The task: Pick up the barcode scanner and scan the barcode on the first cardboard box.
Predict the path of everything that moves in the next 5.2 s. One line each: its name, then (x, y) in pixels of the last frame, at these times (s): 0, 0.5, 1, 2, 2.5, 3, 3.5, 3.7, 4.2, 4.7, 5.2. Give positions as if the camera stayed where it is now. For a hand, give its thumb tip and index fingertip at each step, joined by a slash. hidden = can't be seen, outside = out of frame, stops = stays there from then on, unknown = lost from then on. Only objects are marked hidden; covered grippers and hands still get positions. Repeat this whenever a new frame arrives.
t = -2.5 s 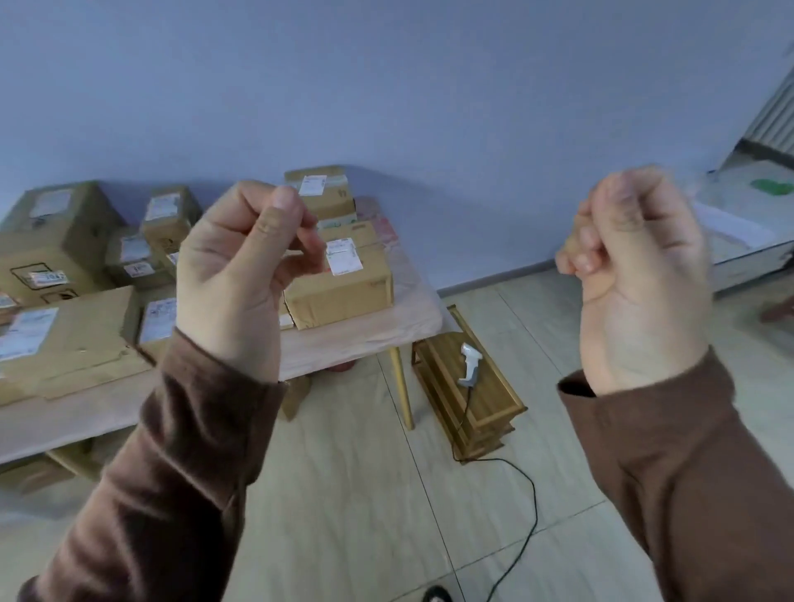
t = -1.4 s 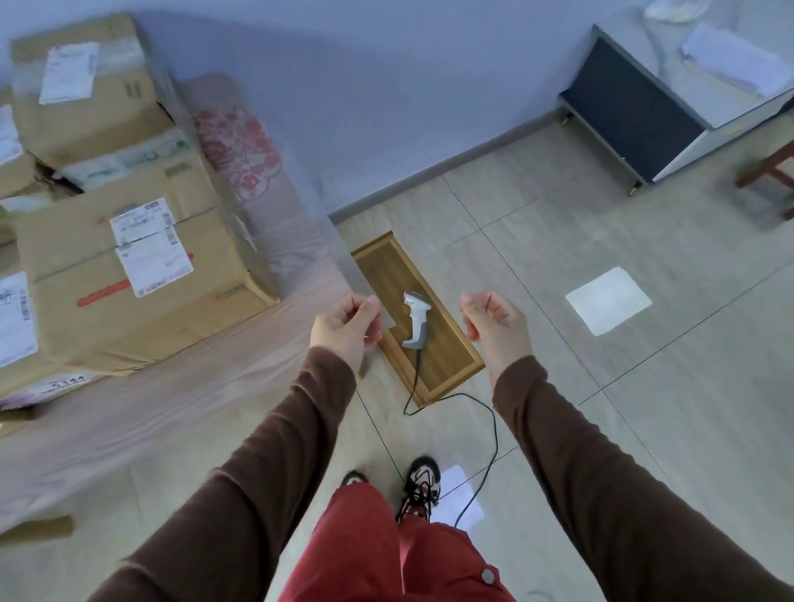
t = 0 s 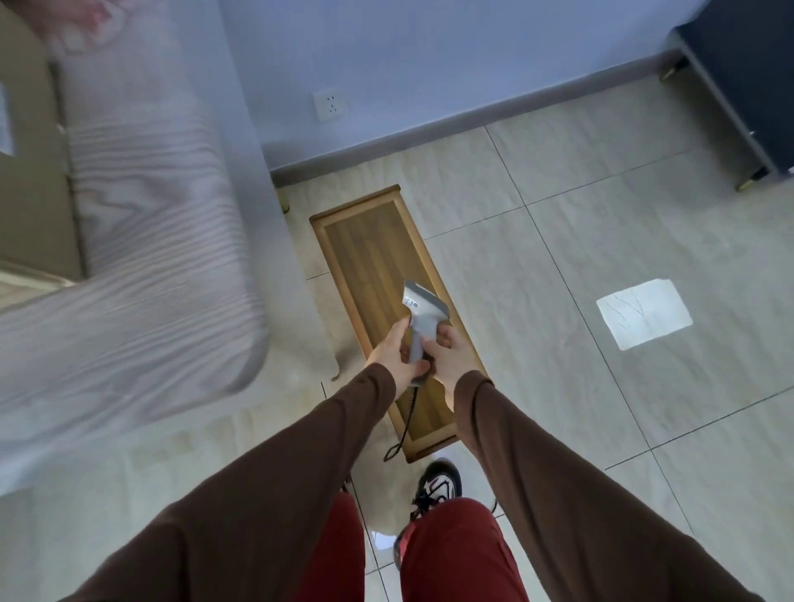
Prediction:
gray corded barcode scanner: (422, 326) (477, 336) outside hidden hidden hidden hidden hidden hidden hidden hidden
large cardboard box with red stripe: (31, 168) (31, 168) (31, 168) outside hidden hidden hidden hidden hidden hidden hidden
left hand: (429, 362)/(407, 315) (499, 468)/(430, 310) unknown
right hand: (423, 340)/(425, 329) (448, 372)/(427, 353) unknown

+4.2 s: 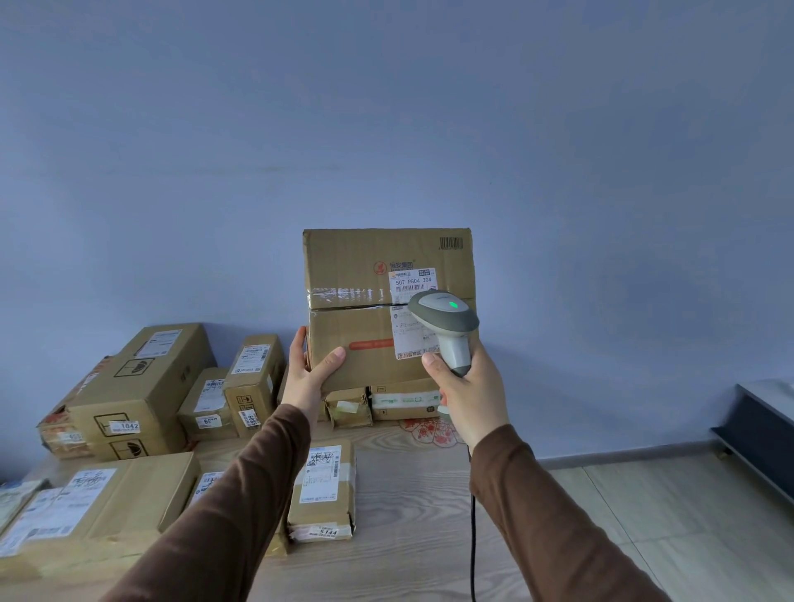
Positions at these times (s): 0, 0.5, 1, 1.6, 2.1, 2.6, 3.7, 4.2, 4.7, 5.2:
gray corded barcode scanner: (452, 339) (482, 332) (246, 391) hidden hidden hidden hidden hidden hidden hidden
large cardboard box with red stripe: (388, 308) (343, 310) (6, 427) hidden hidden hidden hidden hidden hidden hidden
left hand: (345, 351)/(311, 326) (295, 365)/(276, 350) outside unknown
right hand: (426, 350)/(440, 351) (453, 346)/(464, 337) (204, 407)/(222, 380) unknown

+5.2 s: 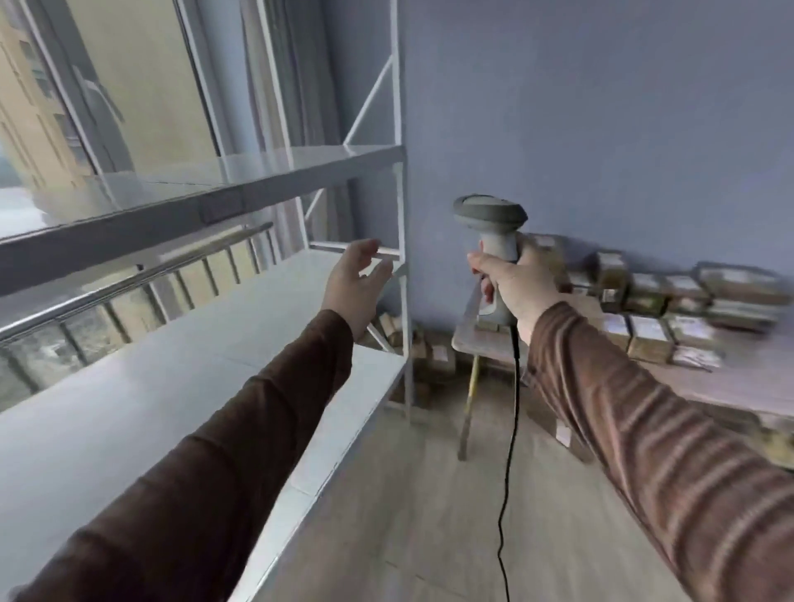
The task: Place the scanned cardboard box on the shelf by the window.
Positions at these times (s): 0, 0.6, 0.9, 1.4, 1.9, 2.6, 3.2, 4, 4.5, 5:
gray corded barcode scanner: (496, 252) (688, 277) (743, 288) (790, 303) (772, 310) (735, 344) (782, 306) outside outside outside
small cardboard box labeled 5144: hidden hidden (694, 339) (694, 339) (694, 339) (694, 336) (730, 296) (755, 247) (763, 248) (763, 247)
left hand: (385, 265)/(378, 249) (585, 276)/(584, 273) (637, 281)/(638, 281) (696, 293)/(695, 294) (689, 309)/(682, 308) (684, 332)/(682, 335) (720, 302)/(709, 290) (768, 260)/(732, 248) (773, 268)/(739, 252) (774, 267)/(740, 251)
right hand: (471, 253)/(482, 250) (664, 280)/(678, 276) (718, 291)/(731, 292) (770, 302)/(776, 305) (753, 314)/(763, 311) (722, 347)/(726, 347) (761, 309)/(770, 304) outside outside outside

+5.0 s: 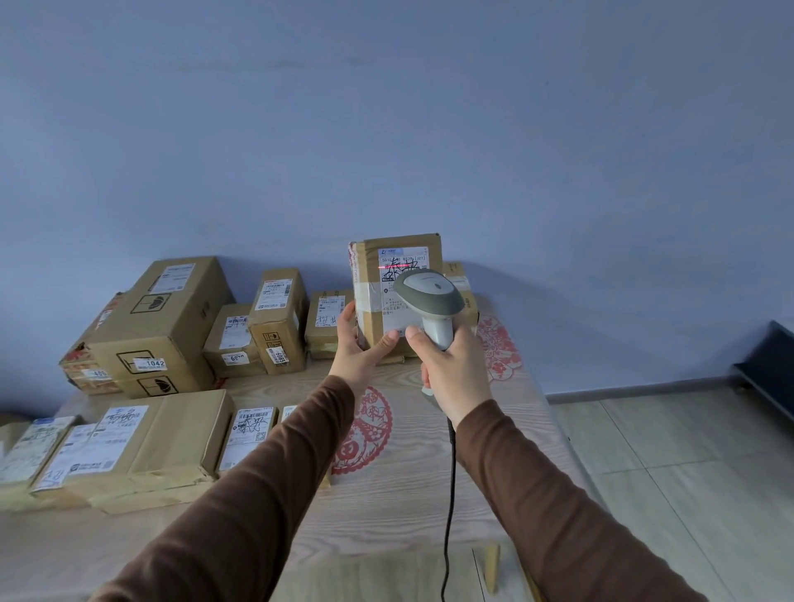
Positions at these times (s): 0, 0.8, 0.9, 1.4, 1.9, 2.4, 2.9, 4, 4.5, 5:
gray corded barcode scanner: (435, 321) (242, 323) (142, 351) hidden hidden hidden hidden hidden hidden hidden
small cardboard box labeled 5144: (395, 288) (120, 327) outside hidden hidden hidden hidden hidden hidden hidden
left hand: (397, 338)/(361, 305) (100, 380)/(43, 346) outside unknown
right hand: (410, 326)/(424, 330) (195, 347)/(224, 330) (82, 383)/(126, 360) unknown

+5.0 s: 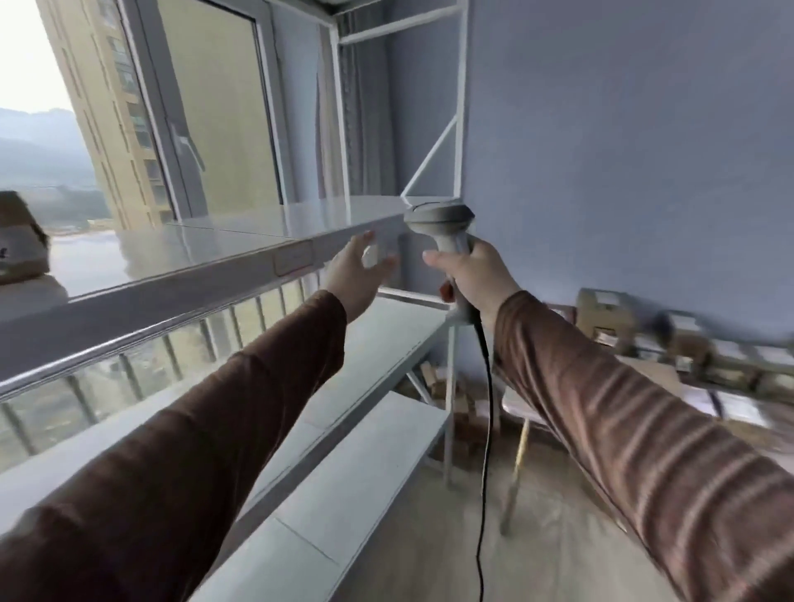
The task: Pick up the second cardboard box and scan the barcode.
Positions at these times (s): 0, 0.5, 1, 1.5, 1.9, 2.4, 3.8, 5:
gray corded barcode scanner: (449, 252) (753, 298) outside outside outside (785, 430) outside outside
small cardboard box with scribbled white label: (742, 413) (742, 413) (742, 413) (742, 413) (742, 413) (748, 417) outside outside
left hand: (394, 257)/(372, 234) (664, 302)/(639, 287) (782, 350)/(755, 341) (755, 380)/(734, 376) (745, 396)/(720, 394) (735, 417)/(718, 411) outside outside
right hand: (424, 253)/(434, 257) (724, 297)/(732, 297) outside outside outside (766, 427)/(771, 434) outside outside

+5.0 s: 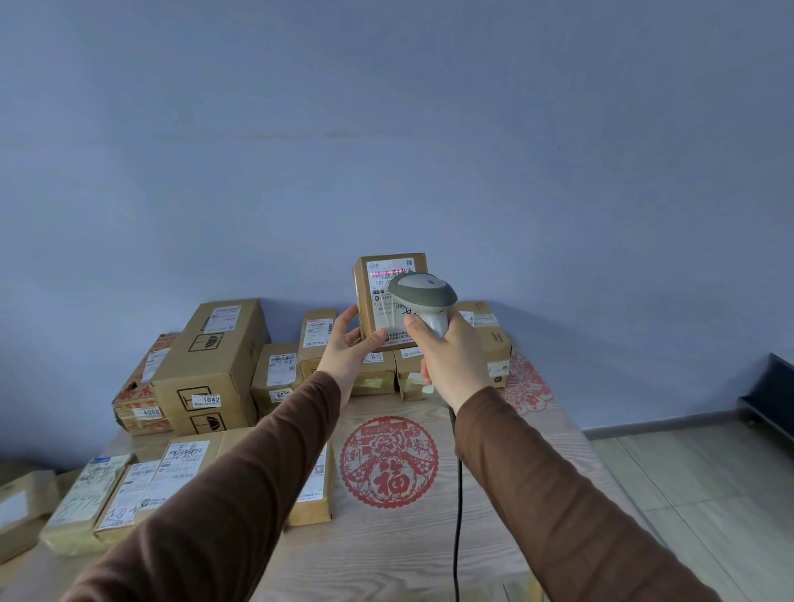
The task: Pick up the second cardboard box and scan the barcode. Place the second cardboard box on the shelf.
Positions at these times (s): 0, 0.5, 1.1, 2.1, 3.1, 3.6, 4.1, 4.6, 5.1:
gray corded barcode scanner: (429, 317) (450, 309) (222, 318) hidden hidden hidden hidden hidden outside
small cardboard box with scribbled white label: (391, 299) (379, 295) (106, 308) hidden hidden hidden hidden hidden hidden
left hand: (390, 332)/(366, 309) (371, 329)/(352, 310) (64, 349)/(64, 330) unknown
right hand: (410, 311)/(419, 318) (420, 312)/(432, 312) (182, 328)/(197, 322) unknown

